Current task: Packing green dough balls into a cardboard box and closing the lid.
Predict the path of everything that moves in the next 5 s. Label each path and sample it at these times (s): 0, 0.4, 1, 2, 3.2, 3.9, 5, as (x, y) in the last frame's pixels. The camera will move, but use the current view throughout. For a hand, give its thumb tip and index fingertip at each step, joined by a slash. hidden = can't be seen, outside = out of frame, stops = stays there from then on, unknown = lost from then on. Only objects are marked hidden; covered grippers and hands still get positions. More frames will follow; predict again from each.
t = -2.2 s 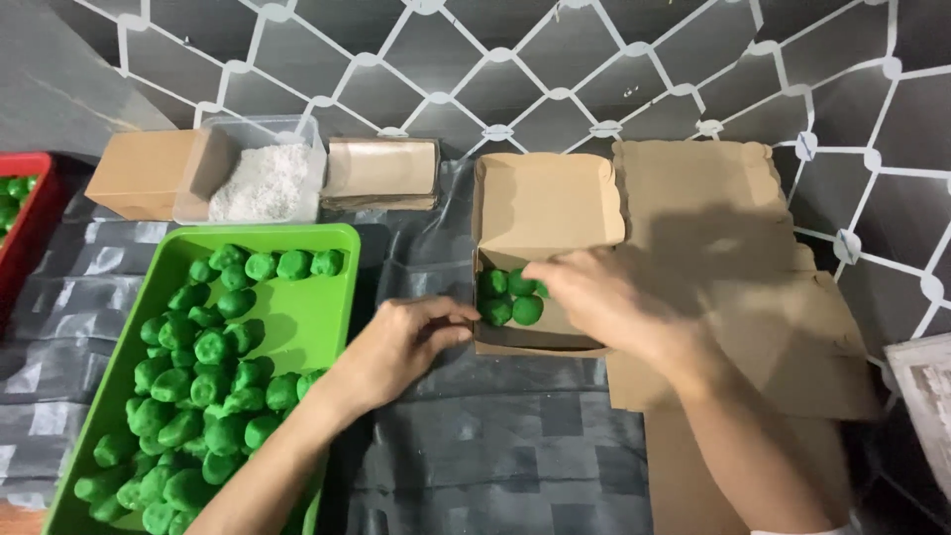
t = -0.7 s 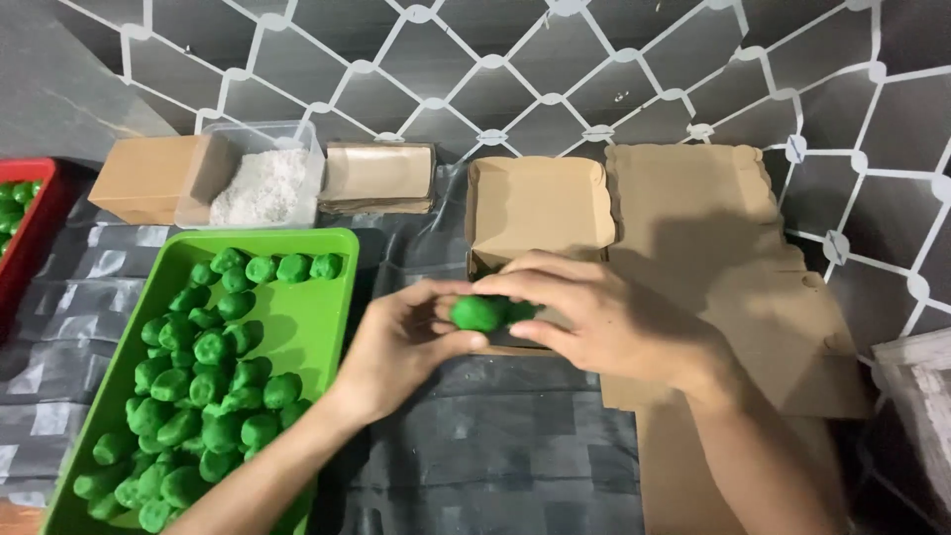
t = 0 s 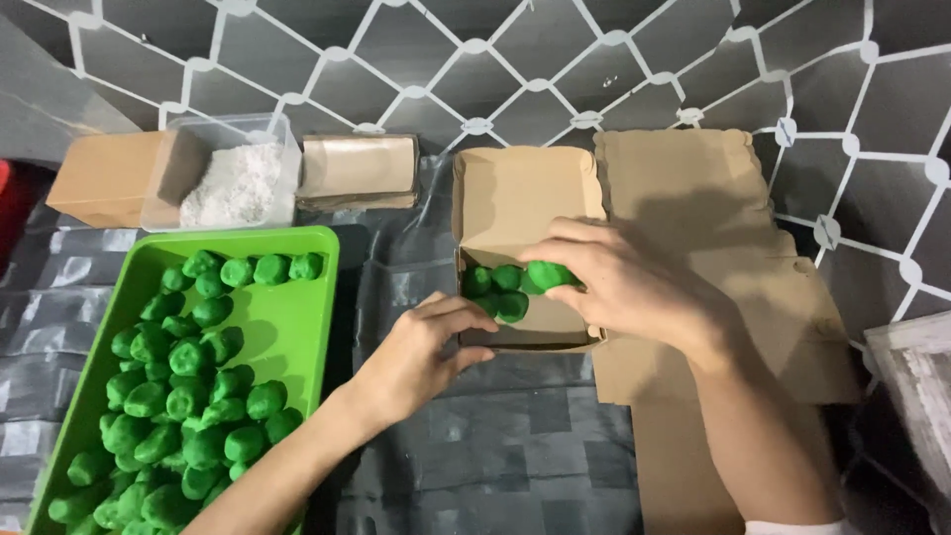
green dough ball: (548, 273) (545, 299) stops
green dough ball: (218, 345) (218, 345) (218, 345) (218, 345) (218, 345) hidden (312, 288)
left hand: (494, 358)/(496, 329) (487, 349)/(492, 336) (485, 352)/(486, 345) (479, 344)/(481, 349) (479, 341)/(486, 343) (241, 361)/(220, 342) (299, 306)/(312, 263)
right hand: (550, 293)/(519, 257) (567, 324)/(544, 298) (566, 312)/(537, 291) (571, 298)/(567, 301) (553, 306)/(548, 298) (579, 276)/(567, 248) (571, 280)/(547, 247)

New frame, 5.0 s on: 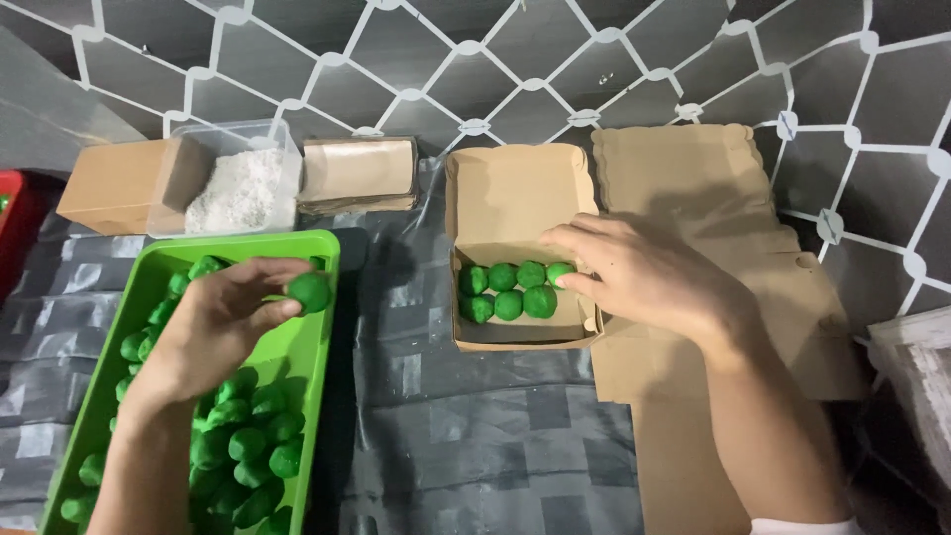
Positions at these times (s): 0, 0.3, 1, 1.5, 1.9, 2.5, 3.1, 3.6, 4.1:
green dough ball: (309, 291) (456, 292) (553, 287) (558, 300) (555, 304) (565, 303) stops
left hand: (296, 309)/(309, 267) (450, 313)/(452, 270) (556, 397)/(540, 326) (548, 391)/(530, 329) (543, 387)/(525, 333) (488, 293)/(484, 290) (456, 292)/(463, 292) (462, 303)/(476, 312) (546, 386)/(520, 335)
right hand: (563, 279)/(539, 247) (497, 327)/(456, 277) (561, 304)/(552, 293) (571, 308)/(572, 300) (575, 305)/(569, 304) (594, 278)/(573, 268) (576, 305)/(565, 302) (565, 308)/(555, 302) (566, 184)/(605, 174)

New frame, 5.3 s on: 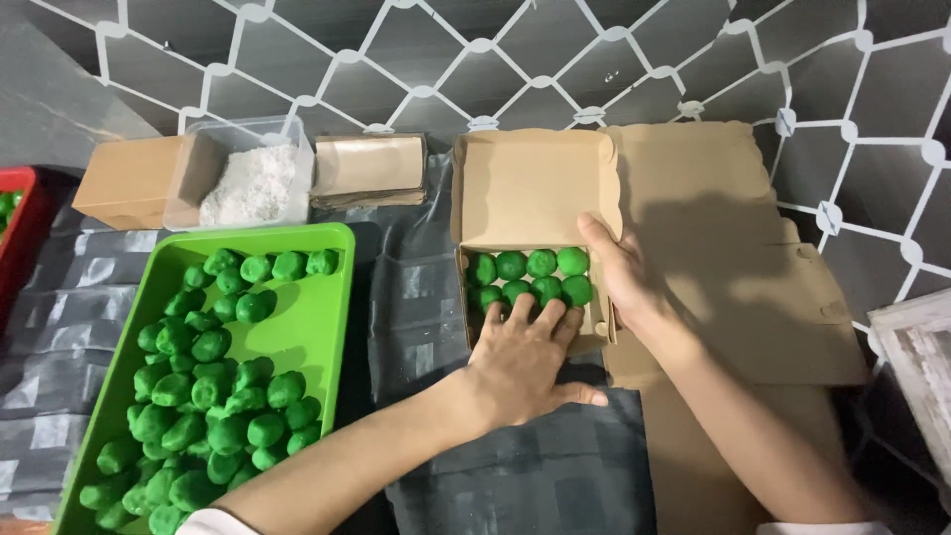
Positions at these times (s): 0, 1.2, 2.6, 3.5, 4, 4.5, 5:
left hand: (604, 399)/(576, 315) (510, 369)/(549, 337) (250, 189)/(253, 175) (250, 169)/(243, 147) (226, 168)/(224, 153) (231, 164)/(235, 160) (224, 155)/(213, 149)
right hand: (568, 208)/(572, 222) (590, 218)/(569, 218) (575, 206)/(581, 229) (565, 199)/(566, 209) (575, 210)/(564, 202) (579, 213)/(569, 204) (581, 216)/(563, 204)

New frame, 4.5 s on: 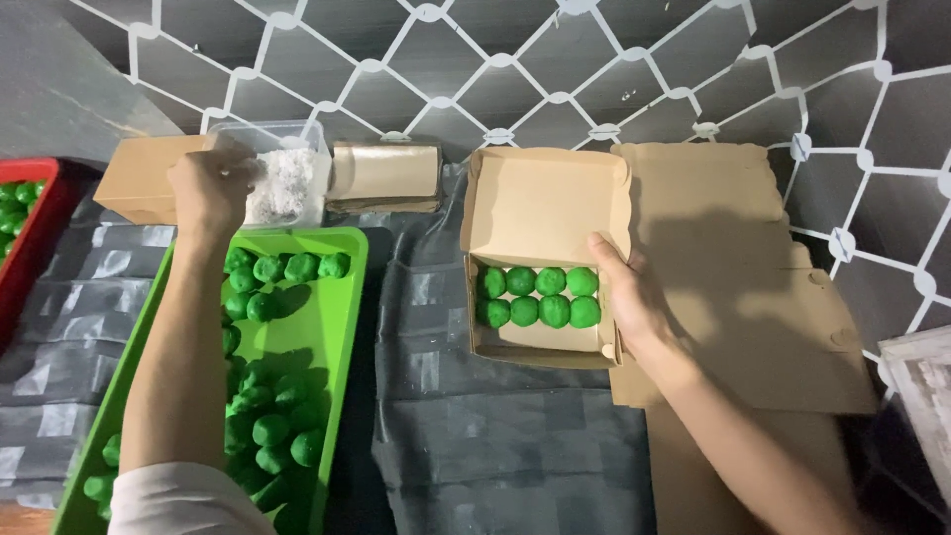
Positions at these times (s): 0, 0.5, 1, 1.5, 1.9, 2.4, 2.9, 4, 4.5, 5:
pinch of grated coconut: (250, 168) (235, 167) (264, 173) (519, 290) (593, 335) (601, 342) (595, 345) (591, 348) (583, 355) (583, 355)
left hand: (249, 167)/(253, 163) (242, 158)/(231, 152) (266, 174)/(274, 166) (510, 294)/(526, 275) (572, 341)/(596, 335) (579, 341)/(597, 342) (563, 340)/(580, 342) (521, 336)/(541, 345) (486, 347)/(507, 351) (479, 349)/(498, 356)
right hand: (594, 234)/(583, 223) (595, 236)/(577, 223) (593, 237)/(583, 221) (570, 211)/(579, 234) (575, 225)/(586, 248) (586, 237)/(590, 265) (583, 234)/(589, 257) (581, 224)/(585, 248) (579, 226)/(584, 245) (587, 236)/(593, 257)

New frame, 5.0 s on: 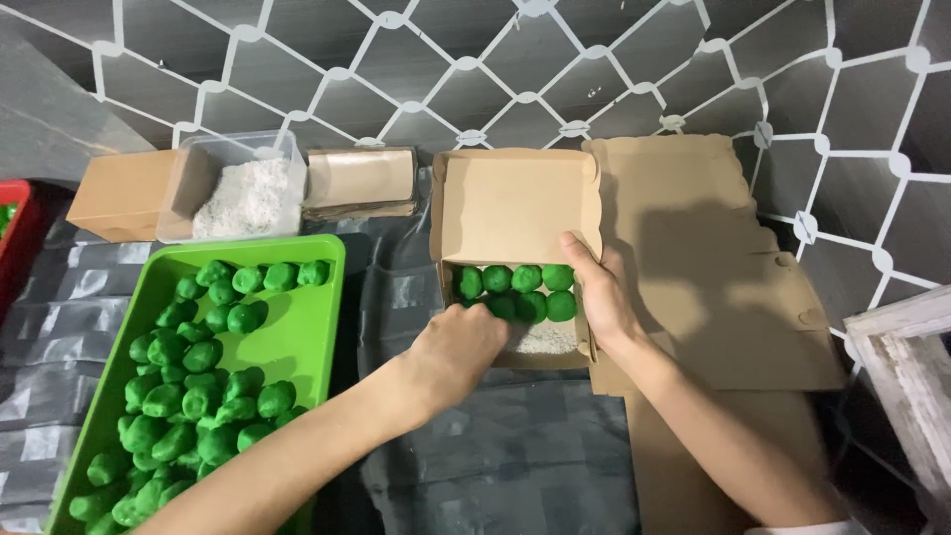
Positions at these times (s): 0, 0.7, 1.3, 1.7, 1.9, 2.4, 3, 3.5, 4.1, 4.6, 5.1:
pinch of grated coconut: hidden hidden hidden hidden hidden hidden hidden hidden (256, 180) (225, 192) (320, 219)
left hand: (458, 347)/(477, 353) (468, 343)/(485, 361) (483, 342)/(495, 357) (503, 344)/(516, 349) (503, 341)/(517, 351) (513, 347)/(522, 359) (263, 201)/(253, 178) (253, 207)/(255, 195) (257, 179)/(237, 173) (219, 179)/(215, 177) (340, 222)/(336, 206)
right hand: (556, 231)/(564, 251) (554, 225)/(559, 248) (559, 228)/(568, 253) (547, 223)/(562, 241) (561, 234)/(570, 259) (539, 220)/(545, 244) (558, 218)/(564, 235) (565, 219)/(566, 228) (565, 227)/(560, 221) stops

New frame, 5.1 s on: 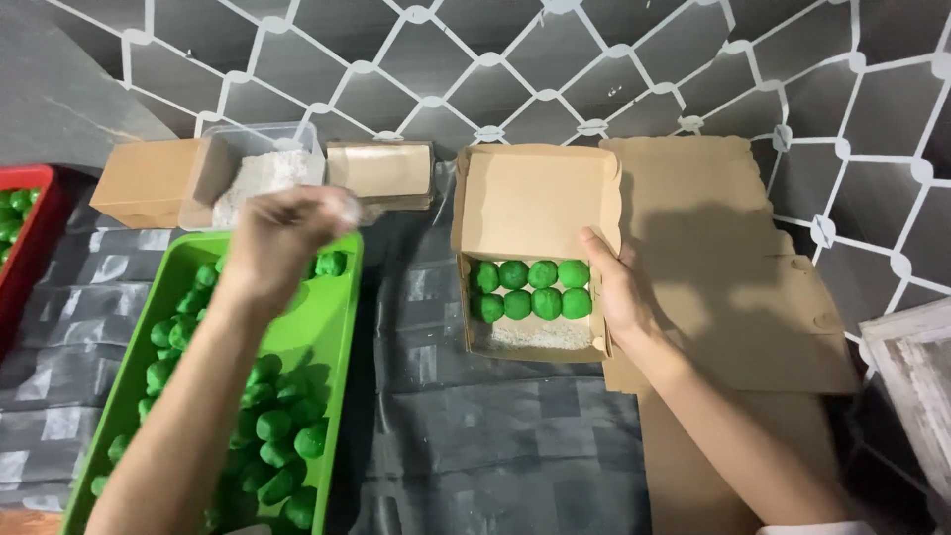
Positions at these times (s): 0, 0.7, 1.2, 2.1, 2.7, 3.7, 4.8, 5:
left hand: (364, 215)/(360, 198) (473, 332)/(488, 342) (470, 331)/(484, 344) (504, 347)/(521, 349) (503, 341)/(511, 353) (500, 338)/(510, 354) (561, 344)/(566, 364) (523, 327)/(530, 341)
right hand: (587, 228)/(580, 216) (580, 224)/(588, 243) (567, 210)/(576, 236) (568, 217)/(576, 242) (558, 219)/(570, 241) (569, 223)/(576, 244) stops

